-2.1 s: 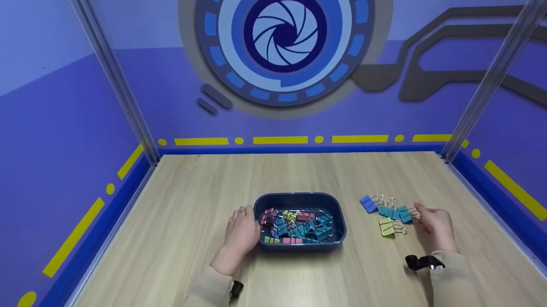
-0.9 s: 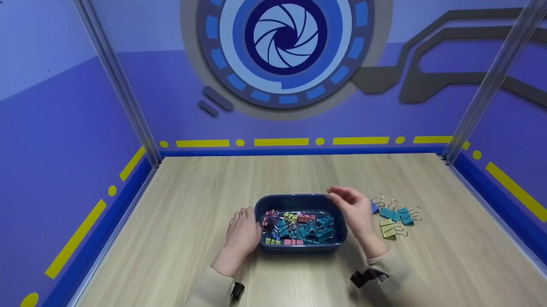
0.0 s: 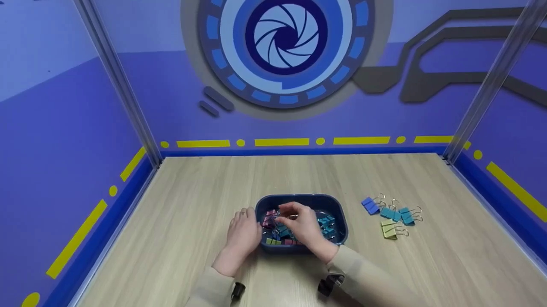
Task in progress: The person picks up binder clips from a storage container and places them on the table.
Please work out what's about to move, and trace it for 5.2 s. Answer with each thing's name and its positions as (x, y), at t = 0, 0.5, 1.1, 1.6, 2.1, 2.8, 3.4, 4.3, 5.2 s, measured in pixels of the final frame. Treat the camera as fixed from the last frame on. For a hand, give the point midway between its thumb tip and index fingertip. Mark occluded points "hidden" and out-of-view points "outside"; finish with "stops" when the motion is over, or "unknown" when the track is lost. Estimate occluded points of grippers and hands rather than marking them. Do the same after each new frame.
blue binder clip: (270, 223) (270, 223) (273, 219) (277, 212) (294, 204) (341, 194) (402, 187) (431, 213) (430, 219)
right hand: (281, 215) (278, 220) (279, 218) (285, 212) (302, 205) (350, 194) (410, 188) (440, 216) (442, 219)

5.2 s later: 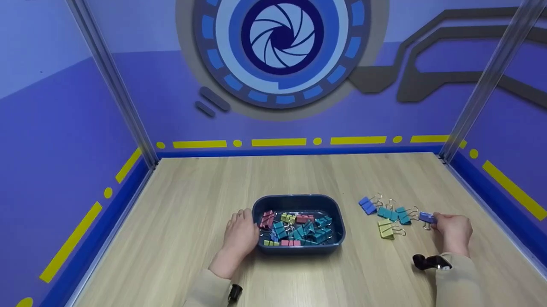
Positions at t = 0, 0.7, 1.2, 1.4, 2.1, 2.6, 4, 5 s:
large pink binder clip: (290, 243) (290, 243) (290, 243) (290, 243) (290, 243) (285, 243) (293, 233) (339, 209)
right hand: (439, 218) (439, 205) (399, 189) (374, 191) (304, 225) (291, 240) (301, 216) (352, 196)

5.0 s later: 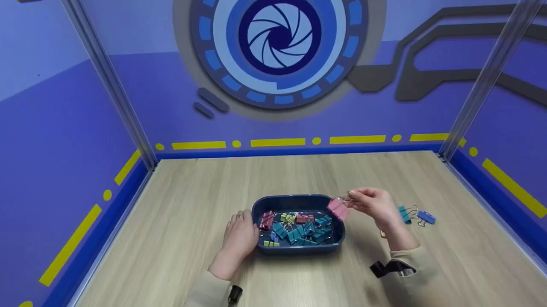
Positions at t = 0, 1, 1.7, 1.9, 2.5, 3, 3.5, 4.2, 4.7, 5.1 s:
large pink binder clip: (338, 209) (416, 225) (418, 236) stops
right hand: (352, 196) (431, 214) (430, 226) (429, 226) (437, 216) (402, 202) (363, 202) (327, 215) (314, 226) (309, 232)

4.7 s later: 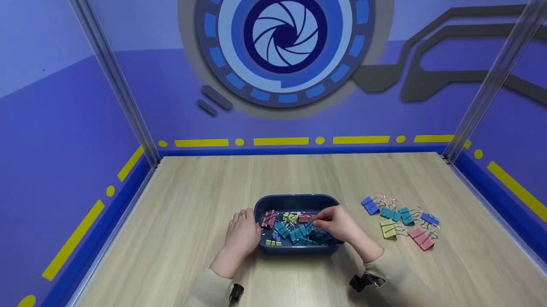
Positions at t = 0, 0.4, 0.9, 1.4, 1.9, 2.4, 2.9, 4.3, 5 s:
teal binder clip: (308, 241) (308, 241) (306, 241) (304, 238) (309, 229) (327, 216) (351, 208) (365, 223) (366, 224)
right hand: (316, 225) (311, 232) (311, 231) (311, 225) (316, 216) (337, 205) (364, 197) (374, 215) (380, 209)

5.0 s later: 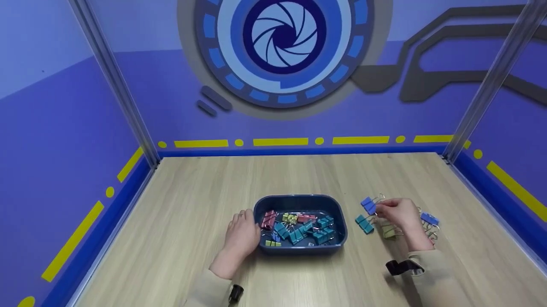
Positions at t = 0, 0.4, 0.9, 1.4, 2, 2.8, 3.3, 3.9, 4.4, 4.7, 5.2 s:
teal binder clip: (307, 227) (307, 227) (307, 227) (307, 227) (306, 228) (312, 228) (315, 232) (332, 222) (366, 221) (386, 225) (407, 248)
right hand: (379, 209) (370, 202) (333, 207) (322, 216) (316, 222) (321, 221) (322, 222) (341, 211) (377, 211) (397, 217) (416, 242)

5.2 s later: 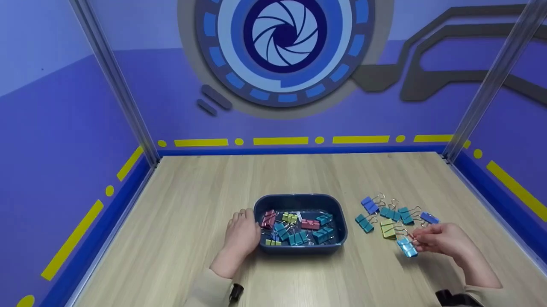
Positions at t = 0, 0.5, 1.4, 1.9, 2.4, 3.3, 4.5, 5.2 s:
teal binder clip: (407, 247) (410, 259) (410, 257) (410, 257) (410, 257) (410, 257) (410, 257) hidden
pink binder clip: (310, 224) (310, 224) (310, 224) (310, 224) (310, 224) (308, 224) (317, 218) (348, 211)
right hand: (416, 241) (419, 252) (426, 240) (382, 214) (334, 212) (312, 227) (325, 210) (358, 201)

